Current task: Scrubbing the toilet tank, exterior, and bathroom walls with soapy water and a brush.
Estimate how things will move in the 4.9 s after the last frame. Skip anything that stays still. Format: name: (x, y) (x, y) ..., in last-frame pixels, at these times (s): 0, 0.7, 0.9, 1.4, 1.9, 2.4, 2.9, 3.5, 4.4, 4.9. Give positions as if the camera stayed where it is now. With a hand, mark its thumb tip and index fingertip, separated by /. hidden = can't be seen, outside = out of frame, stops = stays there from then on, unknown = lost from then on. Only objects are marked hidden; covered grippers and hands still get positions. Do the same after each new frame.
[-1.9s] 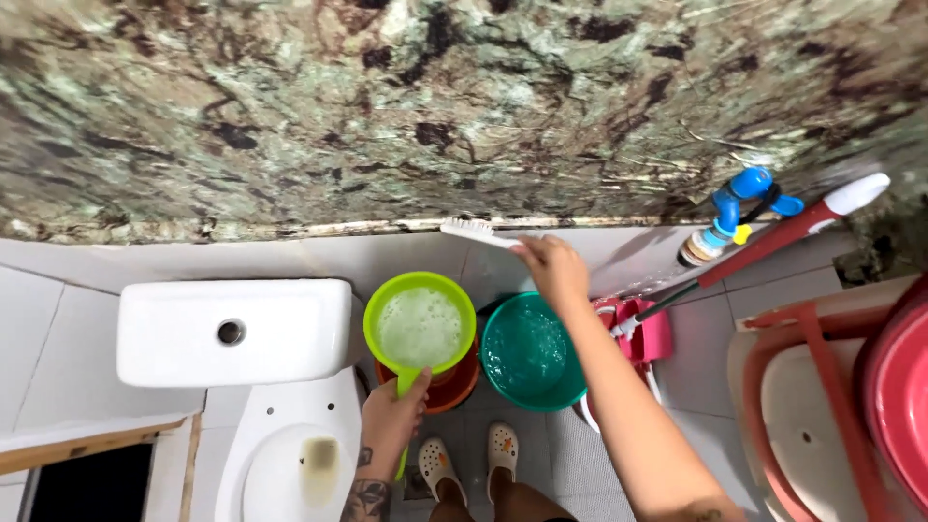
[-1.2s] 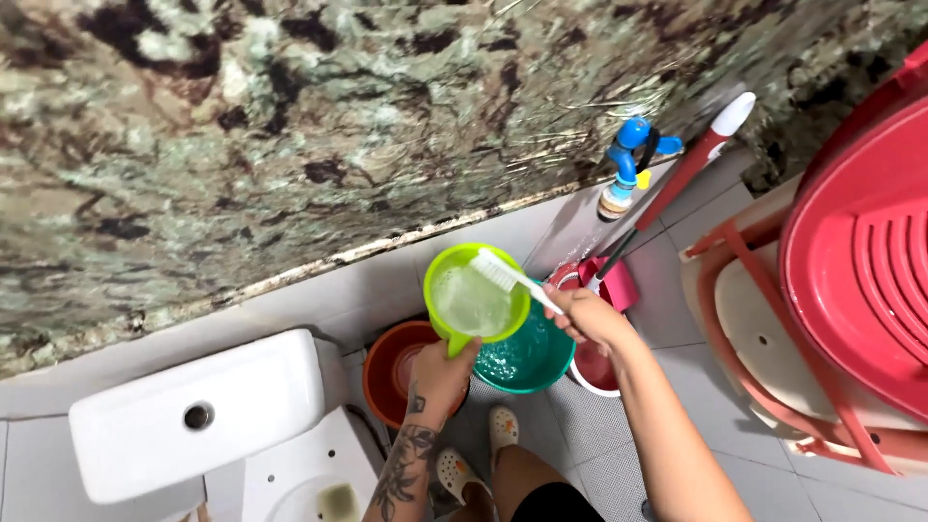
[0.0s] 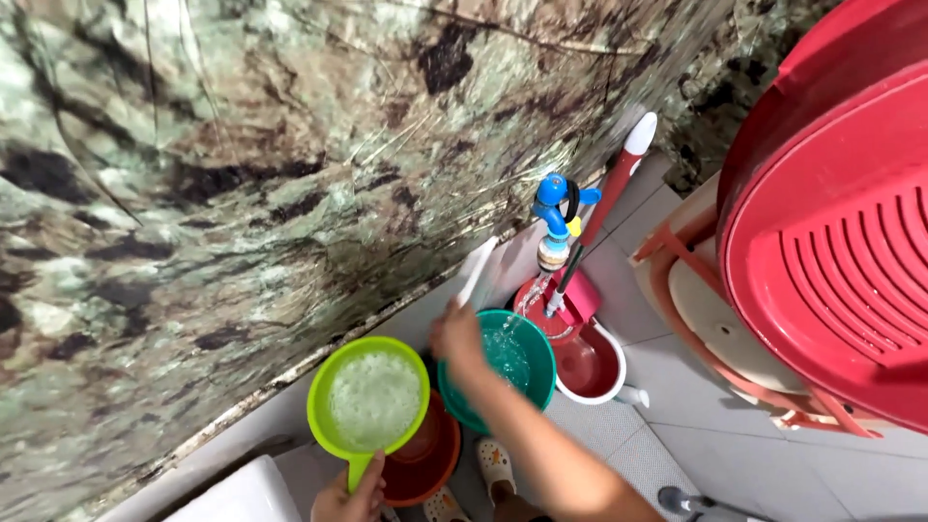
lime green water dipper: (368, 399) (372, 414) (373, 408) (324, 433) (320, 447) (374, 472) outside outside outside outside
white scrub brush: (474, 273) (499, 253) (526, 235) (485, 260) (418, 315) (402, 447) outside outside stops
orange plastic bucket: (419, 451) (419, 451) (419, 451) (419, 451) (419, 451) (419, 451) (419, 451) (392, 455) (428, 463) outside
left hand: (382, 452)/(383, 484) (378, 469)/(378, 490) (377, 475)/(375, 503) (333, 500)/outside (330, 514)/outside outside outside outside outside outside
right hand: (468, 281)/(458, 294) (493, 250)/(481, 262) (495, 258)/(485, 272) (450, 290)/(445, 302) (405, 350)/(403, 363) (425, 437)/(428, 420) outside (428, 480)/(434, 483) (471, 480)/(474, 473) unknown

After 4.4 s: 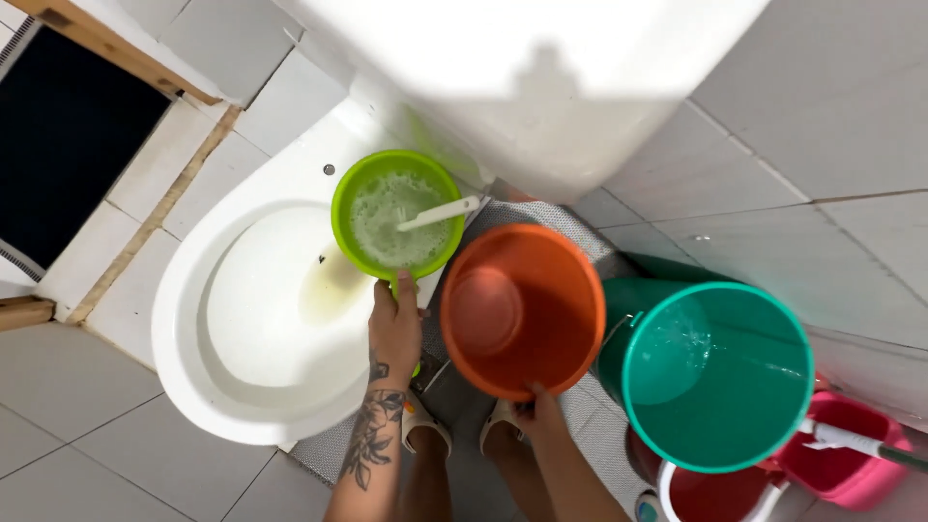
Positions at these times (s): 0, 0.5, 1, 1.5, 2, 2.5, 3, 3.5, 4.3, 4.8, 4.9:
lime green water dipper: (397, 218) (426, 203) (426, 203) (426, 203) (426, 203) (426, 203) (426, 203) (410, 225) (665, 302) (611, 299) (608, 315)
white scrub brush: (435, 215) (435, 215) (435, 215) (435, 215) (435, 215) (435, 215) (435, 215) (436, 218) outside outside outside
orange plastic bucket: (522, 310) (553, 468) outside outside (38, 86) (64, 116) stops
left hand: (399, 274)/(409, 283) (415, 441)/(372, 419) outside outside outside/(10, 259) (26, 253)/(62, 254) (289, 289)/(304, 287) (414, 268)/(428, 301) (634, 385)/(605, 433) (579, 372)/(552, 409) (580, 382)/(554, 416)

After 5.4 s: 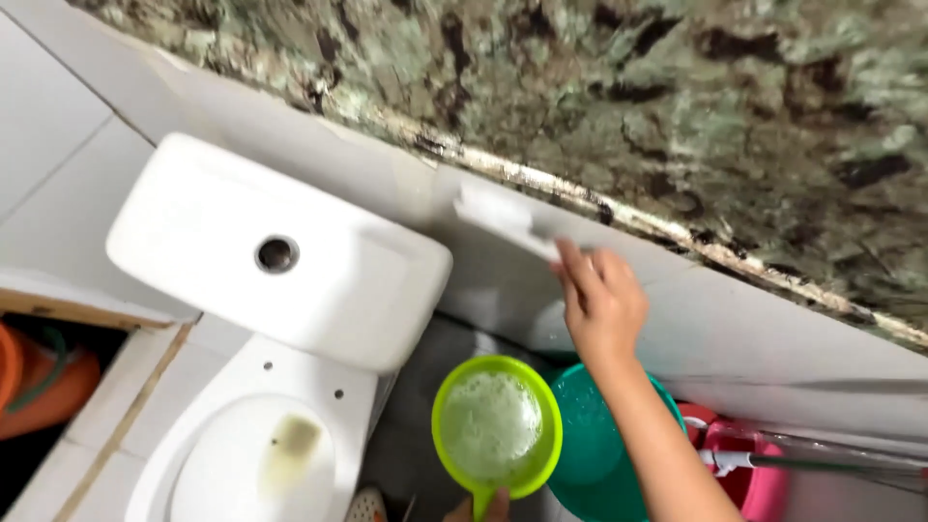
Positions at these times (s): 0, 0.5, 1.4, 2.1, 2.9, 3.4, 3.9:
lime green water dipper: (496, 428) (504, 419) (489, 427) (532, 346) (498, 369) (496, 374) (498, 359)
white scrub brush: (509, 229) (502, 261) (468, 257) (580, 289) (532, 237) (595, 291) (588, 274)
left hand: (498, 481)/(503, 480) (520, 477)/(522, 512) (500, 486)/(507, 499) (549, 402)/(551, 430) (508, 437)/(508, 464) (507, 440)/(505, 459) (502, 406)/(502, 418)
right hand: (552, 262)/(554, 242) (543, 283)/(544, 270) (492, 281)/(494, 268) (624, 318)/(622, 303) (586, 263)/(588, 251) (629, 325)/(627, 309) (623, 304)/(637, 315)

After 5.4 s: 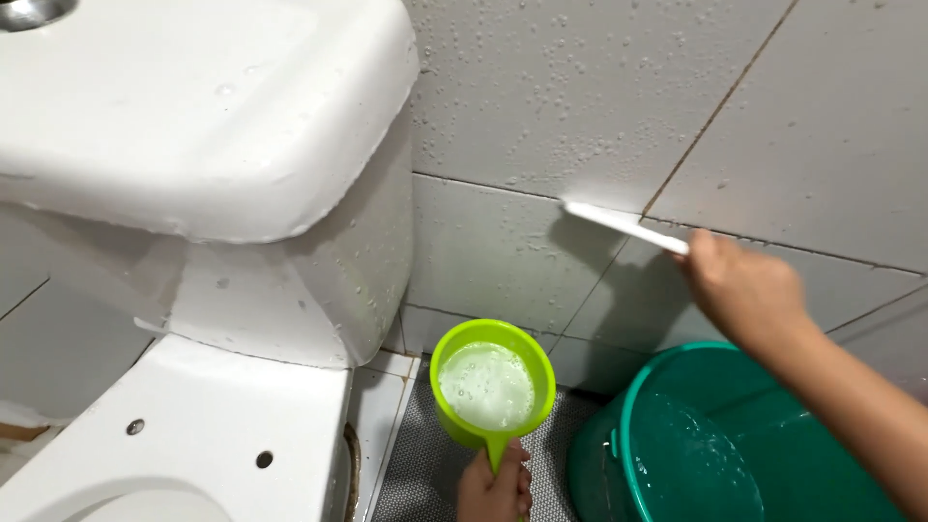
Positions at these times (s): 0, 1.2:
white scrub brush: (625, 226) (458, 197)
right hand: (661, 252)/(688, 256) (505, 224)/(530, 224)

